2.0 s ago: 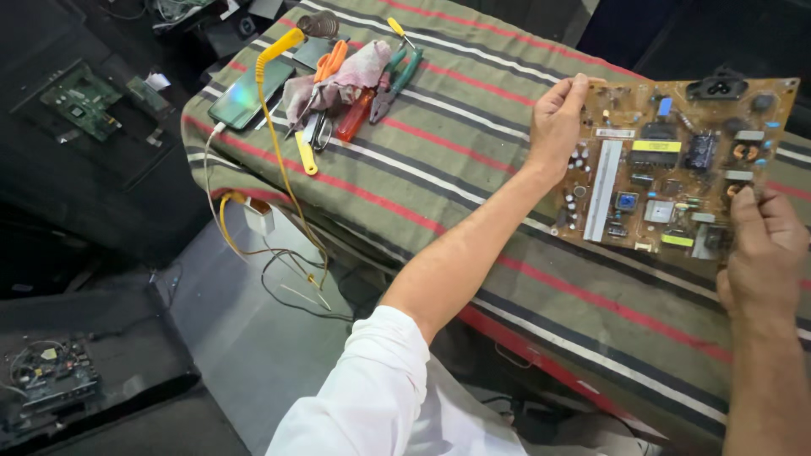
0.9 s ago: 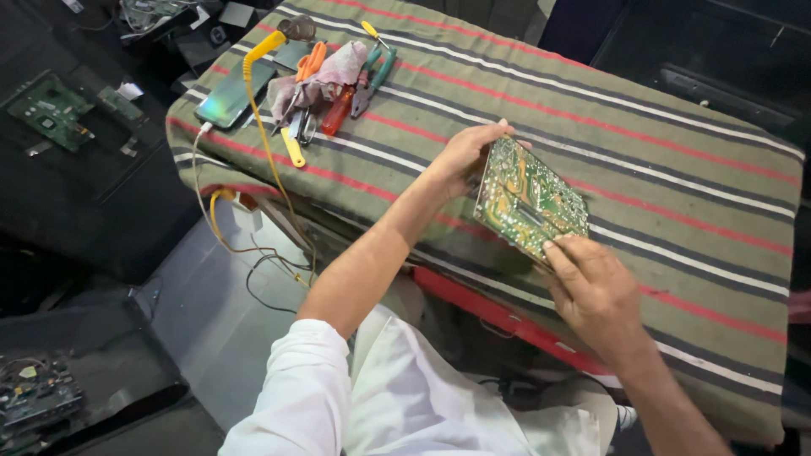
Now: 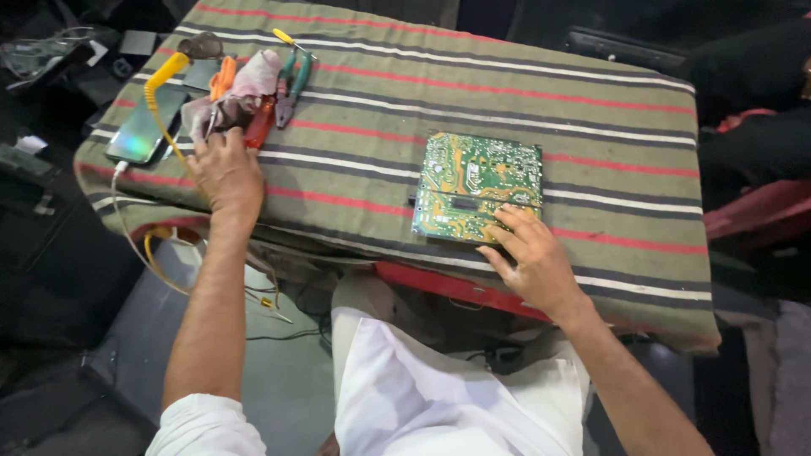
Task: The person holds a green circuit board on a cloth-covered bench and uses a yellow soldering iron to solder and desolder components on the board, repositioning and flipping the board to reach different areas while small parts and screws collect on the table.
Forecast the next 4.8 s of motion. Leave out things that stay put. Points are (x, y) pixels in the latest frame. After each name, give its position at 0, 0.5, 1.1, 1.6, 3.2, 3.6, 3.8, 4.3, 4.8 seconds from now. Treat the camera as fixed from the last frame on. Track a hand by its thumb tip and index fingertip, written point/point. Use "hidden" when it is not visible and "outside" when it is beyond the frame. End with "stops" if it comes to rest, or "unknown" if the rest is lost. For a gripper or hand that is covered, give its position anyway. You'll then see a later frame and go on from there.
thin-framed eyeglasses: (223, 128) (216, 123) (241, 224) (377, 316) hidden hidden hidden hidden hidden
left hand: (254, 151)/(238, 137) (215, 136)/(209, 119) (220, 230)/(221, 231) (343, 326)/(342, 300) outside outside outside (83, 36)/(93, 38) (155, 69)/(166, 68)
right hand: (486, 251)/(490, 229) (507, 231)/(511, 225) (516, 215)/(519, 211) (409, 312)/(402, 304) unknown

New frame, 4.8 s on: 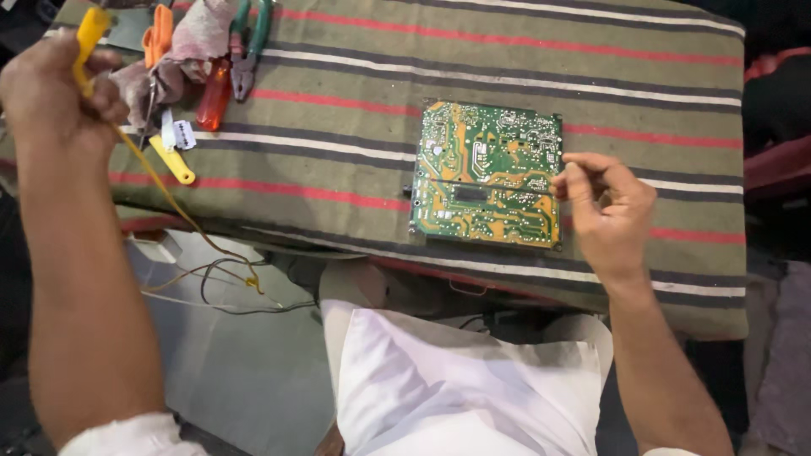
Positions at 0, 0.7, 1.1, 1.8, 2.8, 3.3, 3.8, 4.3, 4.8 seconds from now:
green and brown circuit board: (488, 175) (488, 175) (486, 175) (488, 75) (490, 76) (487, 76) (480, 99) (477, 108) (473, 113)
yellow soldering iron: (93, 25) (568, 169) (579, 167) (591, 56) (599, 68) (596, 70) (606, 66) (593, 68) (613, 65)
left hand: (65, 37)/(81, 33) (492, 234)/(490, 192) (421, 106)/(421, 118) outside/(433, 10) (411, 4)/(437, 8) outside/(440, 13) (410, 8)/(437, 28) (419, 18)/(433, 35) (418, 30)/(425, 39)
right hand: (572, 170)/(567, 159) (521, 197)/(536, 175) (526, 199)/(560, 170) (560, 71)/(572, 54) (569, 78)/(569, 65) (568, 81)/(569, 66) (581, 71)/(586, 46) (573, 74)/(573, 57) (664, 59)/(616, 41)

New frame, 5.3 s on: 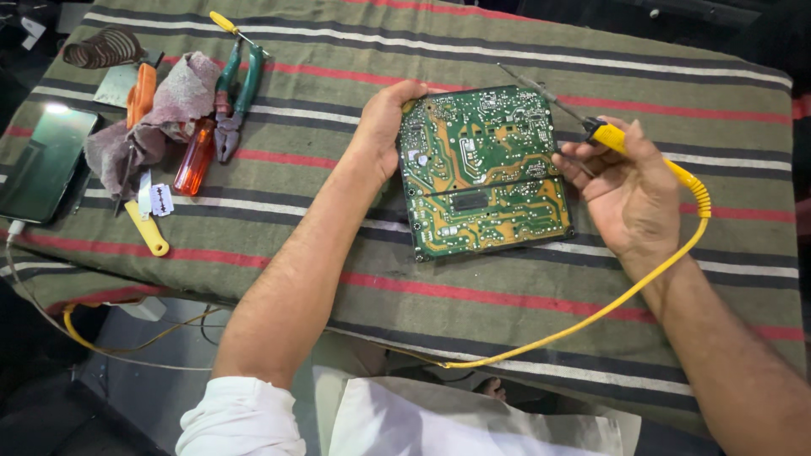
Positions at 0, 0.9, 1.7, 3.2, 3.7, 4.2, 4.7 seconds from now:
yellow soldering iron: (608, 136) (599, 148) (614, 150) (600, 147) (600, 146) (598, 145) (591, 147)
left hand: (422, 87)/(431, 93) (429, 81)/(463, 86) (441, 97)/(453, 98) (449, 100)/(467, 90) (446, 98)/(465, 86) (450, 104)/(467, 89) (446, 107)/(459, 101)
right hand: (643, 127)/(607, 126) (619, 132)/(599, 138) (636, 132)/(613, 135) (620, 136)/(602, 138) (619, 137)/(599, 136) (617, 135)/(596, 136) (607, 136)/(588, 136)

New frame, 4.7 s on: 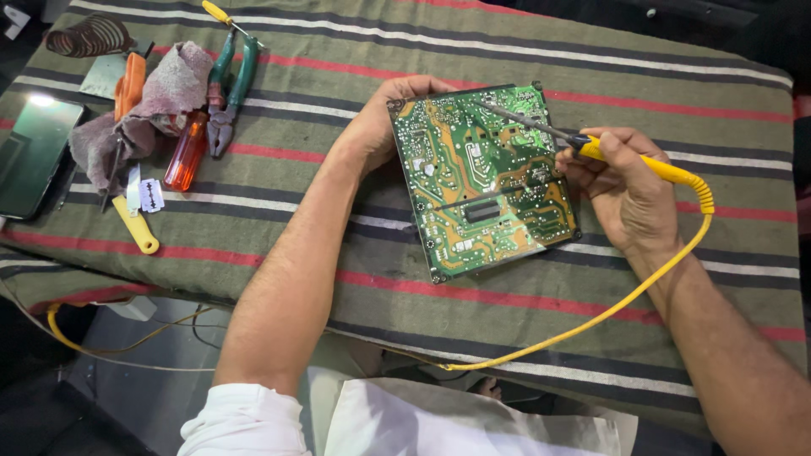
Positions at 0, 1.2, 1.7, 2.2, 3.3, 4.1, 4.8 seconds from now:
yellow soldering iron: (596, 148) (584, 146) (582, 148) (583, 150) (576, 149) (572, 150) (579, 148)
right hand: (613, 137)/(592, 136) (599, 142)/(584, 132) (593, 148)/(580, 134) (595, 149)/(583, 140) (589, 148)/(575, 136) (584, 148)/(573, 136) (591, 146)/(579, 133)

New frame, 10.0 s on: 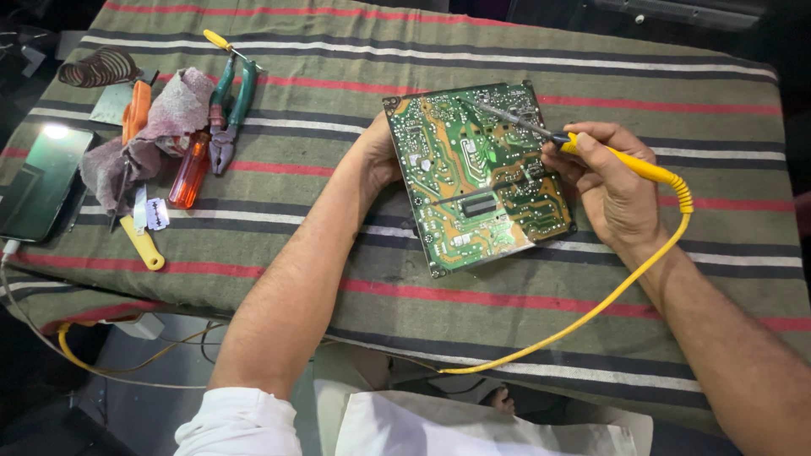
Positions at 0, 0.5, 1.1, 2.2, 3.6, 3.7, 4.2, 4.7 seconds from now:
yellow soldering iron: (573, 144) (581, 143) (574, 145) (578, 145) (683, 101) (672, 105) (649, 114) (605, 132)
left hand: (436, 107)/(448, 113) (435, 107)/(448, 113) (436, 107)/(448, 113) (439, 104)/(450, 98) (426, 93)/(445, 97) (423, 87)/(440, 96) (420, 82)/(435, 97) (420, 89)/(428, 91)
right hand: (587, 140)/(575, 131) (597, 137)/(581, 131) (589, 140)/(574, 130) (594, 140)/(580, 133) (674, 104)/(686, 93) (659, 111)/(679, 98) (622, 114)/(638, 93) (577, 129)/(586, 121)

